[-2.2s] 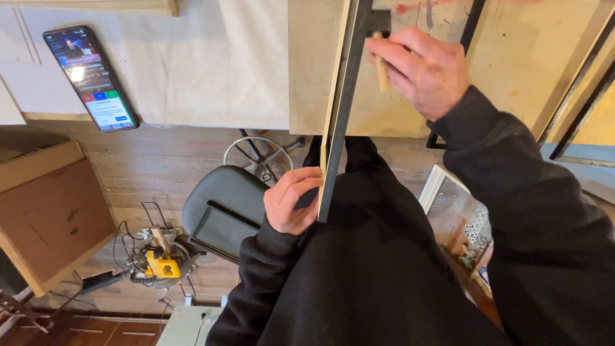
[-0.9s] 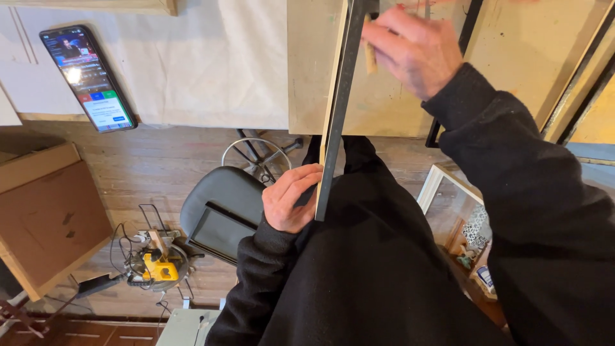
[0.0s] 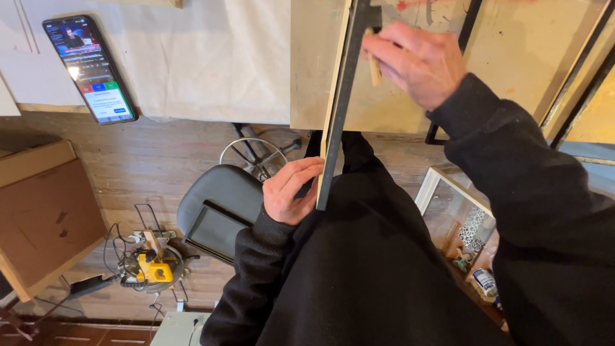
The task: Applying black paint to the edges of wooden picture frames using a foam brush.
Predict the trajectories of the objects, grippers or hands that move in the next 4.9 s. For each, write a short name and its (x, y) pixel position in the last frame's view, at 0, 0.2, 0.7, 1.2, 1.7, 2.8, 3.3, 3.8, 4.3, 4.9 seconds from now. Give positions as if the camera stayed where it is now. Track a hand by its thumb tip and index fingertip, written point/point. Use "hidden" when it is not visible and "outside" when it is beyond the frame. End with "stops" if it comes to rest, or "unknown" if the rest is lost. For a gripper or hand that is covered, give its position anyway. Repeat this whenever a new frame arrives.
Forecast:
black-edged wooden picture frame: (339, 88) (338, 89) (363, 77) (353, 126) (350, 120) (346, 102) (342, 96) (337, 91) stops
foam brush with wooden handle: (371, 42) (357, 110) (456, 101) (441, 88) (372, 96) (371, 50) (373, 42) (368, 65) (358, 61) (354, 52)
left hand: (320, 176)/(321, 166) (320, 175)/(320, 165) (330, 201)/(335, 182) (334, 173)/(339, 121) (348, 112)/(356, 63) (343, 109)/(340, 70) (339, 109)/(336, 74) (334, 107)/(335, 63) stops
right hand: (371, 61)/(367, 43) (368, 115)/(349, 106) (441, 104)/(442, 96) (434, 95)/(430, 84) (362, 98)/(365, 95) (358, 64)/(359, 60) (361, 55)/(364, 54) (366, 73)/(364, 62) (360, 73)/(355, 63) (356, 71)/(351, 56)

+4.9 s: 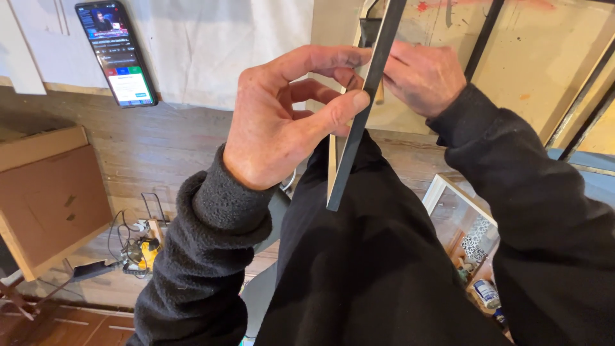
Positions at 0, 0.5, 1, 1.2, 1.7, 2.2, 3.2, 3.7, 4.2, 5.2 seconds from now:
black-edged wooden picture frame: (362, 85) (360, 89) (359, 90) (354, 89) (354, 95) (355, 95) (359, 106) (363, 99) (373, 73) (355, 113)
foam brush with wooden handle: (374, 56) (372, 52) (377, 57) (365, 133) (363, 153) (382, 103) (480, 12) (487, 30) (426, 77) (377, 115)
left hand: (360, 103)/(363, 59) (359, 104)/(360, 64) (358, 105)/(361, 61) (354, 103)/(358, 60) (351, 108)/(356, 66) (355, 109)/(360, 66) (355, 117)/(358, 87) (327, 163)/(327, 152) (328, 184)/(331, 171) (347, 136)/(350, 114)
right hand: (374, 75)/(371, 60) (375, 73)/(364, 60) (384, 79)/(375, 68) (379, 129)/(363, 122) (381, 154)/(362, 148) (366, 119)/(382, 115) (424, 7)/outside (435, 23)/(450, 6) unknown

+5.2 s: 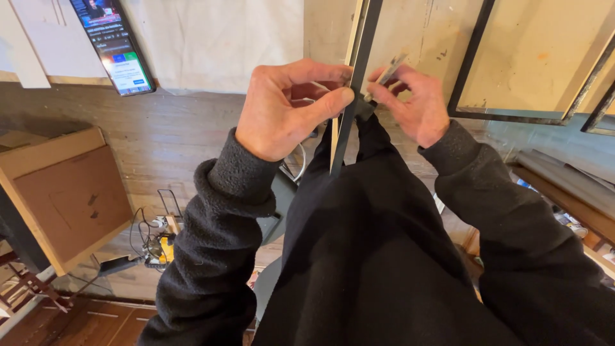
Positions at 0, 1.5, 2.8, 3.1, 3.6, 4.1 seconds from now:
black-edged wooden picture frame: (354, 72) (352, 49) (357, 29) (355, 24) stops
foam brush with wooden handle: (381, 84) (403, 3) outside (399, 1) outside outside
left hand: (346, 97)/(348, 75) (341, 91)/(344, 69) (341, 91)/(343, 71) (339, 89)/(340, 71) stops
right hand: (373, 88)/(374, 80) (391, 14)/(393, 6) outside (395, 10)/outside (391, 9)/outside (391, 10)/outside

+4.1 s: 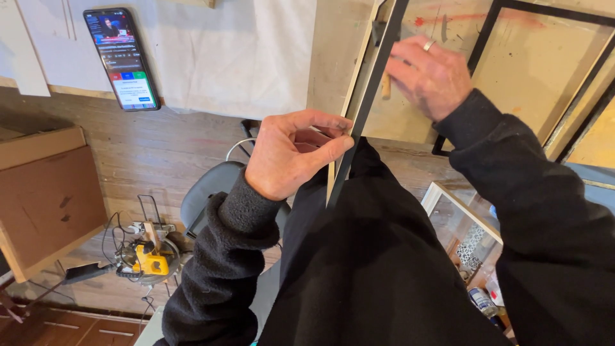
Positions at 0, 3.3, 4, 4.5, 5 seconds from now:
black-edged wooden picture frame: (363, 88) (368, 126) (370, 164) (376, 144) (366, 143)
foam brush with wooden handle: (384, 58) hidden (547, 123) (453, 130) (391, 123)
left hand: (344, 143)/(345, 126) (337, 204)/(338, 195) (363, 181)/(363, 158) (371, 148)/(372, 126) (364, 144)/(364, 125)

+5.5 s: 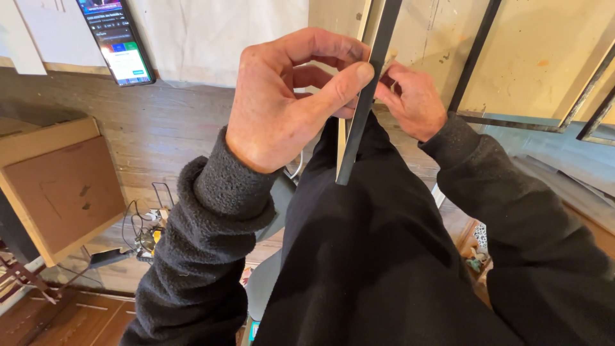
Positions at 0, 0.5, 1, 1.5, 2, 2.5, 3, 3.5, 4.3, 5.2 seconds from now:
black-edged wooden picture frame: (365, 72) (365, 69) (363, 69) (364, 62) (361, 58) (367, 58) (366, 58) (364, 59) (364, 59) (364, 65)
foam brush with wooden handle: (388, 65) (393, 70) (408, 29) outside (418, 11) (382, 13) (380, 18) (381, 22) (383, 33) (377, 47)
left hand: (363, 75)/(363, 54) (363, 76)/(362, 58) (360, 78)/(360, 65) (360, 79)/(361, 65) (359, 78)/(359, 66) (362, 77)/(361, 68) (362, 76)/(360, 67) (360, 75)/(357, 66) (360, 78)/(358, 70) (357, 83)/(357, 75)
right hand: (368, 85)/(373, 77) (375, 76)/(379, 69) (390, 46)/(386, 38) outside (419, 7)/(420, 6) (387, 45)/(379, 21) (387, 51)/(377, 27) (389, 52)/(380, 33) (396, 67)/(380, 48) (394, 89)/(380, 76)

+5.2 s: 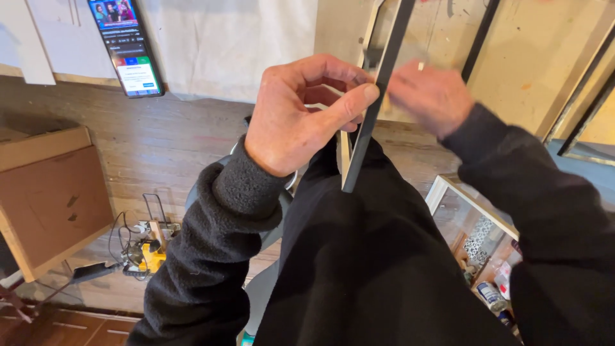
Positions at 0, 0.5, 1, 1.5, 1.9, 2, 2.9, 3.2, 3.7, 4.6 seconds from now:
black-edged wooden picture frame: (372, 80) (372, 91) (375, 109) (368, 112) (382, 95) (380, 97) (376, 97) (373, 98) (372, 96) (373, 92)
foam brush with wooden handle: (377, 65) (442, 106) (442, 93) (434, 90) (482, 60) (555, 35) outside outside outside outside
left hand: (366, 95)/(364, 89) (370, 101)/(368, 91) (370, 115)/(368, 105) (336, 196)/(339, 183) (350, 196)/(353, 189) (350, 196)/(353, 189) (360, 188)/(358, 177) (359, 186)/(356, 177) (358, 188)/(355, 177) (358, 194)/(359, 186)
right hand: (392, 104)/(380, 91) (439, 118)/(433, 106) (365, 144)/(459, 85) (364, 145)/(443, 86) (386, 140)/(476, 75) (485, 97)/(564, 37) outside outside outside outside

